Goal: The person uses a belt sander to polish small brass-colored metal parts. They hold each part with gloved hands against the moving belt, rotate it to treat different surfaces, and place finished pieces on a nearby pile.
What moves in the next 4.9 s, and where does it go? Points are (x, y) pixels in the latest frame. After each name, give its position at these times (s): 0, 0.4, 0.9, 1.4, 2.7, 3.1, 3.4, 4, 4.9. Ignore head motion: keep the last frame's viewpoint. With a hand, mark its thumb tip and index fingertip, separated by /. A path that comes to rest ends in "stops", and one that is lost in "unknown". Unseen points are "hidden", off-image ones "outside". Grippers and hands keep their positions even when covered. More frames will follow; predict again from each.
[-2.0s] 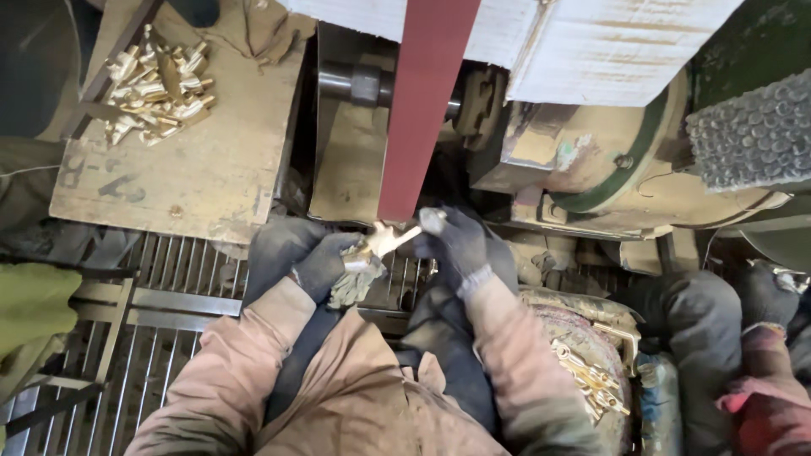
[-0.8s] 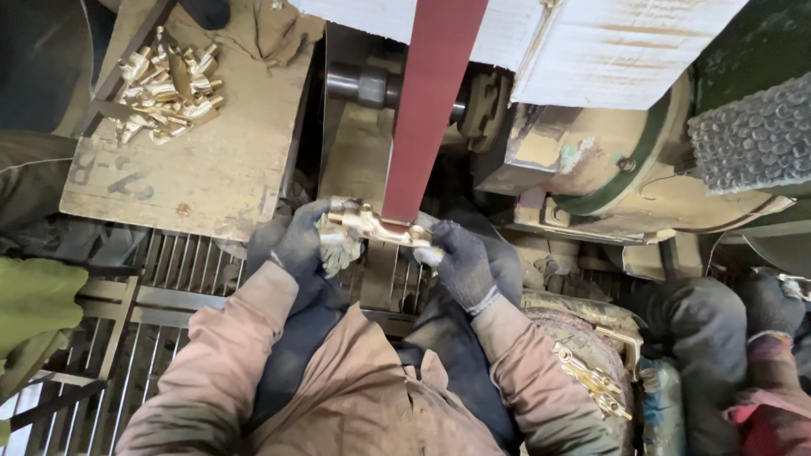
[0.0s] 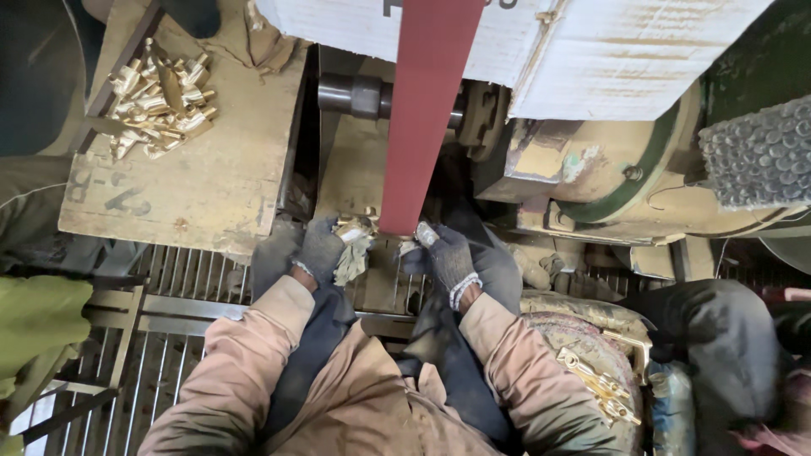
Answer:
brass faucet body casting: (378, 229) (379, 235) (376, 229) (374, 228) (376, 231) (376, 230) (378, 229) (390, 293) (440, 339)
crumpled grey-green rag: (351, 255) (347, 263) (347, 255) (346, 254) (346, 261) (350, 263) (356, 259) (348, 328) (282, 318)
left hand: (368, 219)/(374, 215) (364, 235)/(370, 215) (361, 222)/(369, 213) (357, 212)/(367, 210) (362, 222)/(369, 219) (364, 225)/(371, 221) (367, 218)/(371, 220) (360, 305)/(366, 281) (302, 327)/(269, 280)
right hand: (419, 220)/(407, 226) (419, 241)/(413, 231) (415, 233)/(408, 230) (413, 240)/(408, 239) (417, 230)/(411, 238) (419, 227)/(410, 228) (416, 222)/(405, 225) (437, 303)/(439, 272) (461, 307)/(424, 309)

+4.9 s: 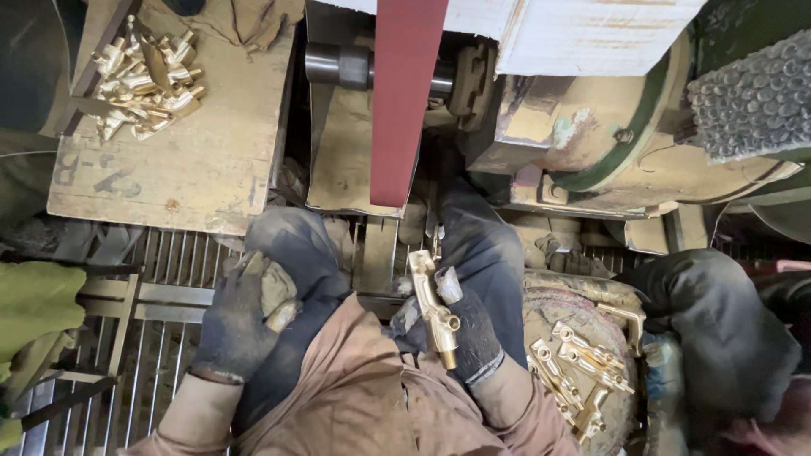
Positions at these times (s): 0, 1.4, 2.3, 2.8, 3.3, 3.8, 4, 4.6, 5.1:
brass faucet body casting: (433, 308) (400, 214) (391, 211) (392, 210) (393, 209) (401, 208) (409, 209) (416, 272) (415, 224)
crumpled grey-green rag: (275, 289) (347, 231) (358, 227) (354, 234) (358, 230) (362, 231) (364, 235) (360, 289) (367, 243)
left hand: (295, 299)/(260, 251) (370, 224)/(369, 194) (367, 199)/(371, 195) (371, 209)/(379, 195) (373, 206)/(379, 199) (380, 210)/(383, 198) (379, 215)/(386, 207) (377, 281)/(388, 256) (379, 223)/(392, 212)
right hand: (453, 276)/(417, 279) (410, 224)/(414, 198) (413, 199)/(411, 203) (419, 212)/(418, 194) (422, 198)/(417, 193) (429, 192)/(419, 201) (427, 191)/(417, 201) (446, 287)/(449, 259) (442, 231)/(438, 214)

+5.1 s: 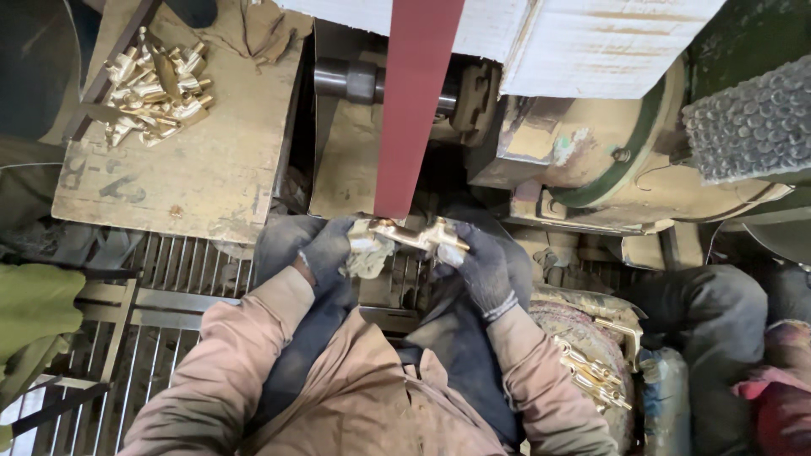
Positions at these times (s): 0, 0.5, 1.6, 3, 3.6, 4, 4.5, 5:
brass faucet body casting: (416, 237) (413, 231) (394, 233) (403, 271) (533, 320) (569, 421) (554, 409) hidden
crumpled grey-green rag: (367, 255) (369, 247) (354, 255) (364, 282) (360, 268) (350, 271) (301, 272) (281, 277)
left hand: (381, 235)/(393, 224) (382, 219)/(391, 208) (365, 232)/(374, 227) (383, 276)/(396, 243) (364, 269)/(375, 237) (349, 267)/(361, 248) (305, 258)/(310, 253) (299, 291)/(275, 249)
right hand: (442, 244)/(439, 228) (438, 237)/(436, 221) (420, 232)/(412, 233) (417, 317)/(422, 280) (516, 367)/(526, 343) (585, 452)/(594, 439) (618, 426)/(631, 415) (506, 304)/(504, 284)

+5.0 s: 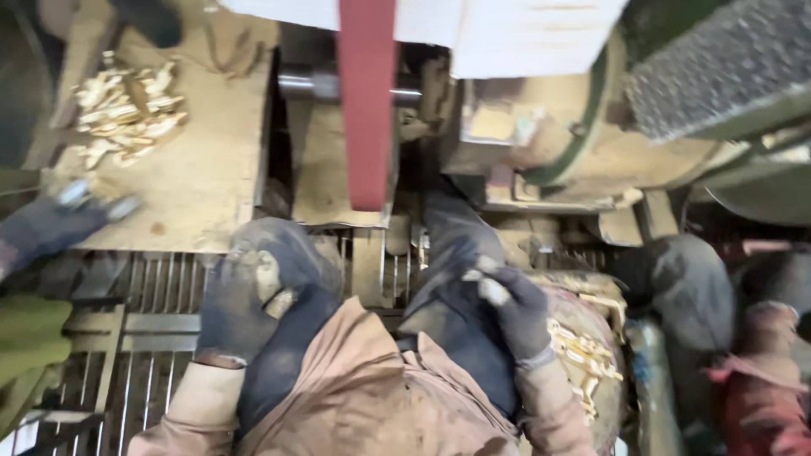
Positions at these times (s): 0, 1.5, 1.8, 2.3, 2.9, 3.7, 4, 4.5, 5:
brass faucet body casting: hidden hidden hidden (154, 111) (176, 138) (170, 138) (167, 138) (234, 243) (392, 269)
crumpled grey-green rag: (266, 279) (150, 133) (176, 163) (146, 114) (177, 145) (173, 142) (171, 141) (195, 274) (302, 297)
left hand: (285, 292)/(258, 251) (158, 122)/(150, 119) (192, 160)/(183, 155) (164, 102)/(141, 89) (190, 128)/(170, 111) (215, 158)/(215, 145) (180, 127)/(163, 103) (186, 256)/(199, 248) (311, 292)/(282, 265)
right hand: (486, 283)/(482, 264) (459, 250)/(461, 236) (461, 256)/(461, 251) (460, 252)/(463, 240) (462, 254)/(461, 239) (473, 255)/(472, 244) (465, 256)/(466, 243) (409, 281)/(408, 259) (428, 280)/(414, 266)

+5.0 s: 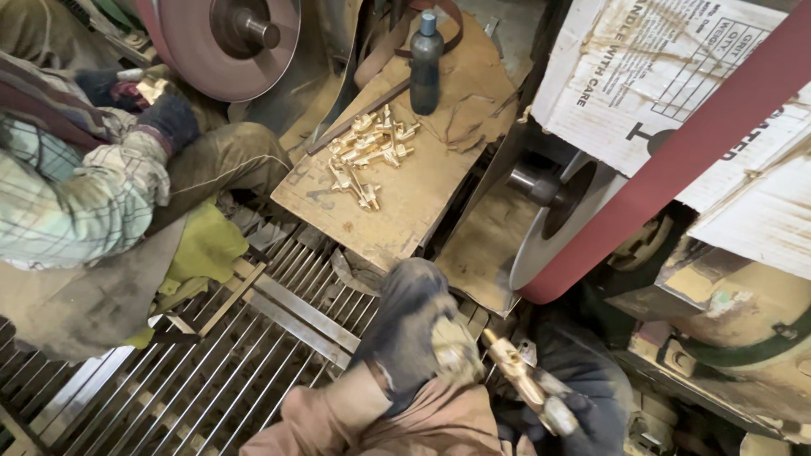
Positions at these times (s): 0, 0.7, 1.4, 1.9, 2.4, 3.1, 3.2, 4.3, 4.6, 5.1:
brass faucet body casting: (517, 370) (513, 395) (536, 324) (536, 318) (529, 315) (518, 317) (514, 316) (530, 385) (516, 367) (513, 305)
crumpled grey-green rag: (455, 350) (473, 360) (495, 319) (504, 321) (502, 331) (499, 334) (501, 332) (476, 344) (475, 341) (478, 288)
left hand: (464, 350)/(451, 314) (480, 386)/(490, 350) (517, 333)/(514, 314) (529, 328)/(530, 309) (521, 334)/(522, 327) (523, 331)/(526, 327) (523, 325)/(527, 324) (476, 355)/(489, 328) (472, 337)/(480, 304) (499, 283)/(504, 279)
right hand: (550, 401)/(539, 379) (557, 414)/(549, 409) (557, 344)/(576, 325) (549, 328)/(563, 313) (552, 304)/(563, 281) (558, 286)/(547, 286) (555, 285)/(543, 292) (561, 419)/(575, 383) (554, 405)/(553, 370) (537, 331)/(542, 322)

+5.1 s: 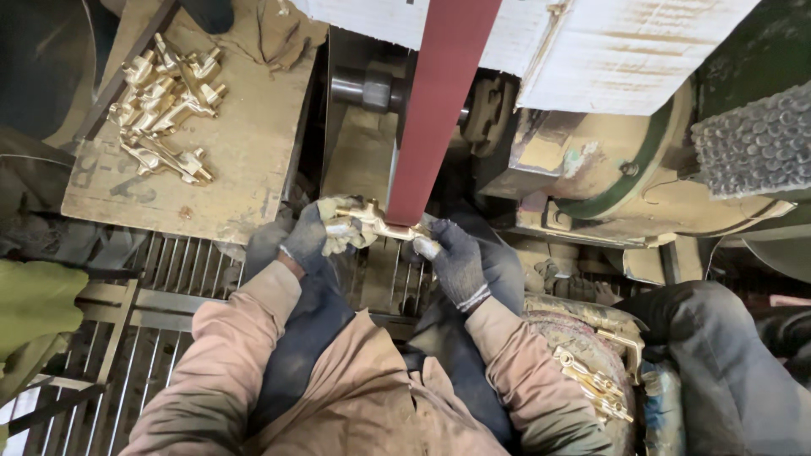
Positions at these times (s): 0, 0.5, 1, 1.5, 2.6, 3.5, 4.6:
brass faucet body casting: (387, 225) (379, 217) (382, 224) (380, 218) (389, 262) (377, 221) (408, 290)
crumpled grey-green rag: (343, 223) (352, 227) (350, 229) (350, 226) (345, 261) (355, 232) (360, 305)
left hand: (362, 209)/(370, 201) (368, 207)/(370, 209) (366, 216)/(369, 209) (364, 206)/(369, 206) (348, 255)/(357, 235) (365, 211)/(367, 210) (368, 308)/(373, 276)
right hand: (418, 242)/(421, 230) (419, 214)/(411, 218) (422, 228)/(417, 223) (417, 222)/(412, 221) (429, 278)/(429, 250) (420, 215)/(409, 219) (451, 285)/(455, 259)

